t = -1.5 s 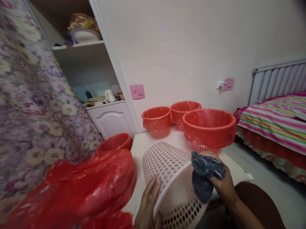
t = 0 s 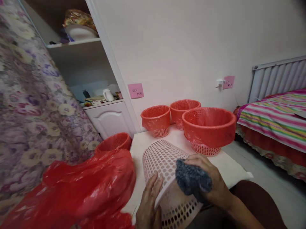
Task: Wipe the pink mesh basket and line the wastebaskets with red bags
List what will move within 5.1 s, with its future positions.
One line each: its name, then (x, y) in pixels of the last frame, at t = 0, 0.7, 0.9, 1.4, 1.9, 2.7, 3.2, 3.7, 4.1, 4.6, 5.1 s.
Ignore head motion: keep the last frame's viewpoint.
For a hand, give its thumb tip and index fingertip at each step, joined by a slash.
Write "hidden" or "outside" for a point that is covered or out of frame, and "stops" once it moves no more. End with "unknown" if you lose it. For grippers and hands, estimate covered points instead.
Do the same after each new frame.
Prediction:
dark gray cleaning cloth: (192, 178) (200, 173) (187, 181) (212, 189) (188, 172) (211, 178) (195, 171) (207, 184) (198, 169) (208, 193) (199, 165)
left hand: (156, 201)/(161, 182) (148, 206)/(155, 183) (150, 205)/(158, 183) (149, 208)/(156, 186) (152, 204)/(156, 181) (150, 205)/(155, 183) (148, 197)/(154, 178) (143, 198)/(147, 177) (148, 195)/(152, 177) (150, 195)/(152, 178) (148, 191)/(150, 173)
right hand: (192, 184)/(185, 166) (198, 174)/(193, 159) (190, 185)/(180, 168) (212, 177)/(211, 168) (192, 176)/(181, 162) (209, 170)/(209, 163) (195, 172)/(187, 157) (206, 175)/(206, 169) (195, 170)/(190, 154) (207, 179)/(207, 176) (195, 165)/(193, 152)

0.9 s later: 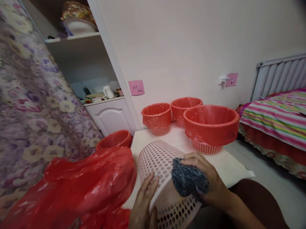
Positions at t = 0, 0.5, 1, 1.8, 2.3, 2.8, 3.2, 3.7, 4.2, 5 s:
dark gray cleaning cloth: (189, 179) (213, 187) (190, 171) (212, 177) (197, 169) (209, 182) (200, 167) (209, 191) (201, 163) (208, 171)
left hand: (151, 202)/(158, 181) (150, 205)/(157, 184) (152, 201)/(156, 179) (151, 203)/(156, 180) (148, 194)/(155, 176) (144, 195)/(148, 175) (148, 192)/(152, 174) (151, 193)/(153, 175) (148, 189)/(151, 171) (149, 192)/(151, 173)
right hand: (192, 184)/(182, 166) (213, 176)/(213, 167) (193, 175)/(183, 161) (211, 168)/(210, 162) (197, 170)/(189, 155) (208, 173)/(208, 167) (196, 168)/(192, 152) (208, 178)/(208, 174) (196, 163)/(194, 150) (203, 166)/(201, 155)

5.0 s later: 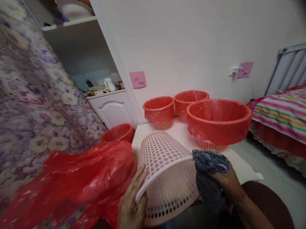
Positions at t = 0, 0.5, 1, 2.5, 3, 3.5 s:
dark gray cleaning cloth: (209, 173) (209, 189) (207, 171) (211, 185) (210, 189) (209, 184)
left hand: (144, 190)/(147, 172) (147, 189)/(148, 172) (143, 191)/(146, 173) (141, 193)/(141, 175) (144, 191)/(145, 174) (141, 185)/(136, 171)
right hand: (204, 168)/(202, 154) (209, 179)/(210, 172) (201, 168)/(200, 154) (209, 175)/(208, 167) (209, 178)/(207, 172) (208, 173)/(207, 168)

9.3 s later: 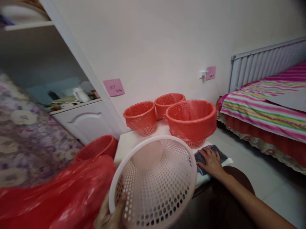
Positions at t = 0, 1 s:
right hand: (198, 161)/(199, 152) (173, 172)/(171, 163)

